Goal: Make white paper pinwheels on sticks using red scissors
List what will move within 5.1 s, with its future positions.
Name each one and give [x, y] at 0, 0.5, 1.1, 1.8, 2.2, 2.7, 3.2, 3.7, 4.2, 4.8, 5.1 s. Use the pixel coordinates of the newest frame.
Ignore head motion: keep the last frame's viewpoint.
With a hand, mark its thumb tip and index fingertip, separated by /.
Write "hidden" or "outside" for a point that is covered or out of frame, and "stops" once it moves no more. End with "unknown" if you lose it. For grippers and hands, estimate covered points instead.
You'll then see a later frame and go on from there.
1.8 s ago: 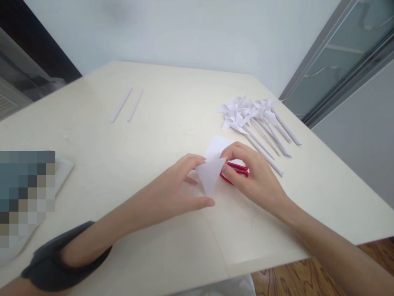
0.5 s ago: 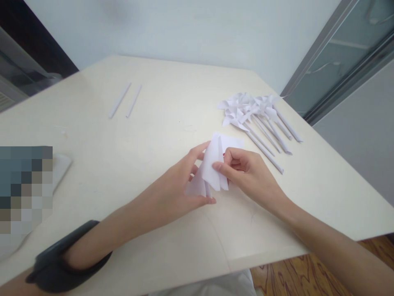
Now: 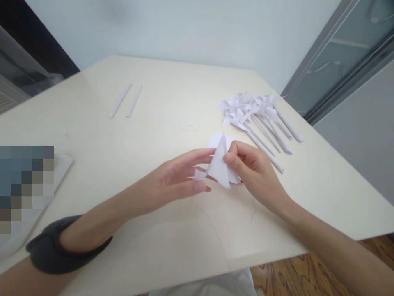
white paper square with diagonal cuts: [219, 166] [205, 175] [208, 192] [203, 200] [203, 204] [205, 202] [205, 204] [203, 206] [193, 231] [204, 223] [200, 218]
left hand: [211, 179]/[222, 153] [202, 164]/[211, 159] [206, 176]/[216, 168] [205, 168]/[207, 171] [208, 169]/[209, 176] [205, 172]/[205, 178] [207, 173]/[206, 182] [205, 171]/[204, 180] [210, 176]/[211, 182] [210, 176]/[212, 180] [212, 180]/[211, 181]
right hand: [223, 155]/[237, 172] [218, 163]/[235, 177] [221, 161]/[220, 161] [214, 169]/[213, 170] [217, 168]/[211, 171] [211, 173]/[210, 172] [210, 174]/[214, 176] [213, 172]/[211, 174] [215, 177]/[213, 178] [214, 174]/[215, 175] [217, 174]/[216, 177]

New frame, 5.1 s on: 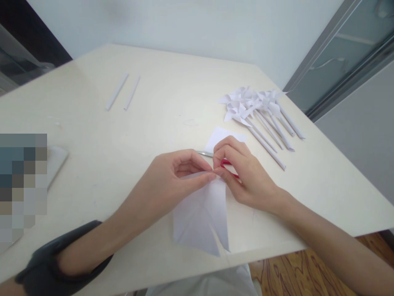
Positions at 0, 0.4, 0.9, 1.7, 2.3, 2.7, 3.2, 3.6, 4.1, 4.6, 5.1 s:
white paper square with diagonal cuts: [202, 214] [198, 210] [192, 176] [211, 207] [210, 213] [206, 206] [200, 242] [204, 222] [205, 221] [198, 183] [209, 193]
left hand: [215, 175]/[213, 177] [210, 167]/[205, 171] [191, 148]/[193, 142] [210, 171]/[209, 175] [208, 170]/[208, 177] [210, 172]/[210, 179] [216, 184]/[216, 192] [212, 171]/[214, 176] [215, 178]/[216, 179] [199, 158]/[196, 158] [208, 177]/[208, 173]
right hand: [220, 169]/[219, 173] [218, 166]/[219, 166] [226, 162]/[226, 167] [215, 171]/[213, 171] [216, 172]/[212, 172] [213, 173]/[217, 175] [218, 185]/[214, 188] [215, 170]/[216, 171] [220, 168]/[217, 174] [216, 166]/[218, 159] [218, 168]/[218, 165]

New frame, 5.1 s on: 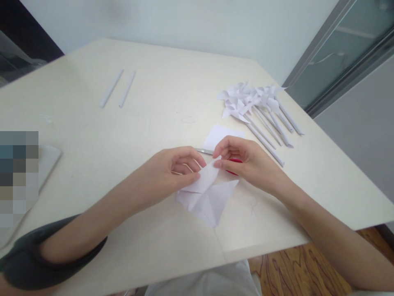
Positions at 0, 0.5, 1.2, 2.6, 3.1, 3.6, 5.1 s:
white paper square with diagonal cuts: [206, 191] [202, 196] [195, 206] [192, 217] [196, 217] [190, 218] [195, 179]
left hand: [206, 174]/[206, 170] [207, 164]/[208, 168] [208, 170]/[210, 177] [214, 173]/[211, 181] [208, 177]/[209, 180] [201, 179]/[195, 176] [188, 151]/[188, 151]
right hand: [215, 165]/[215, 162] [213, 162]/[212, 164] [221, 169]/[219, 177] [216, 177]/[215, 177] [212, 173]/[215, 172] [213, 180]/[214, 177] [218, 169]/[218, 171]

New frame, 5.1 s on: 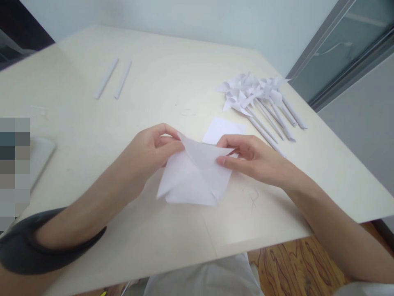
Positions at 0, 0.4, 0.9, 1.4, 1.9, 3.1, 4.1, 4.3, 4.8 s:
white paper square with diagonal cuts: [194, 173] [219, 186] [214, 198] [216, 215] [205, 239] [201, 191] [205, 198] [202, 196] [192, 199]
red-handled scissors: [234, 153] [234, 153] [234, 153] [234, 153] [234, 153] [223, 149] [221, 154] [216, 158] [216, 161]
left hand: [186, 143]/[187, 144] [207, 164]/[204, 169] [209, 160]/[211, 167] [214, 169]/[215, 174] [216, 184]/[221, 192] [207, 159]/[209, 162] [193, 144]/[186, 148] [192, 142]/[186, 147] [194, 143]/[189, 150]
right hand: [219, 162]/[218, 165] [216, 159]/[216, 162] [216, 158]/[211, 160] [221, 163]/[212, 168] [226, 170]/[214, 185] [226, 149]/[221, 145] [217, 168]/[224, 154] [210, 169]/[219, 158] [211, 175]/[220, 157]

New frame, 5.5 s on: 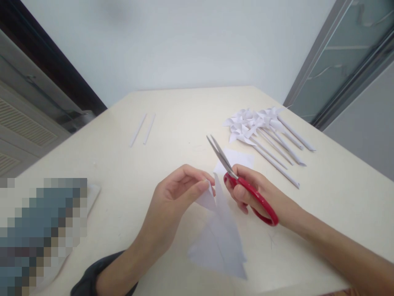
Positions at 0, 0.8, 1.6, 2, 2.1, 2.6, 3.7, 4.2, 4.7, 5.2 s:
white paper square with diagonal cuts: [219, 230] [222, 220] [224, 218] [214, 200] [219, 200] [221, 231] [212, 220] [207, 226] [207, 208] [210, 209]
red-handled scissors: [238, 181] [242, 176] [242, 175] [249, 166] [247, 167] [244, 175] [240, 181] [230, 191] [239, 176] [243, 172]
left hand: [208, 183]/[206, 188] [213, 189]/[212, 187] [222, 198]/[215, 185] [209, 184]/[206, 177] [211, 188]/[207, 173] [215, 189]/[216, 189] [212, 185]/[213, 187] [210, 186]/[213, 186] [203, 180]/[202, 181] [203, 178]/[200, 175]
right hand: [227, 192]/[235, 192] [232, 196]/[235, 183] [230, 194]/[237, 182] [237, 183]/[244, 172] [236, 182]/[245, 170] [230, 192]/[241, 176] [225, 200]/[239, 181] [223, 206]/[237, 190] [230, 194]/[236, 185] [233, 192]/[238, 182]

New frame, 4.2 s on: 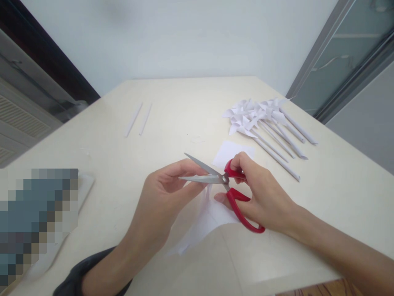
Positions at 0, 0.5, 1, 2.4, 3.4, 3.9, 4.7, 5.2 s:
white paper square with diagonal cuts: [204, 218] [204, 200] [208, 201] [235, 230] [212, 219] [208, 215] [209, 207] [206, 194]
red-handled scissors: [229, 183] [239, 167] [243, 163] [245, 163] [238, 172] [230, 180] [241, 168] [250, 155]
left hand: [208, 177]/[211, 177] [201, 171]/[200, 172] [201, 169]/[198, 166] [223, 186]/[221, 189] [208, 180]/[211, 183] [202, 178]/[205, 179] [201, 174]/[201, 177] [193, 168]/[191, 171]
right hand: [222, 198]/[237, 182] [229, 186]/[235, 177] [232, 184]/[238, 174] [229, 190]/[239, 170] [228, 190]/[241, 174] [228, 192]/[234, 178] [229, 182]/[240, 180] [236, 175]/[238, 167]

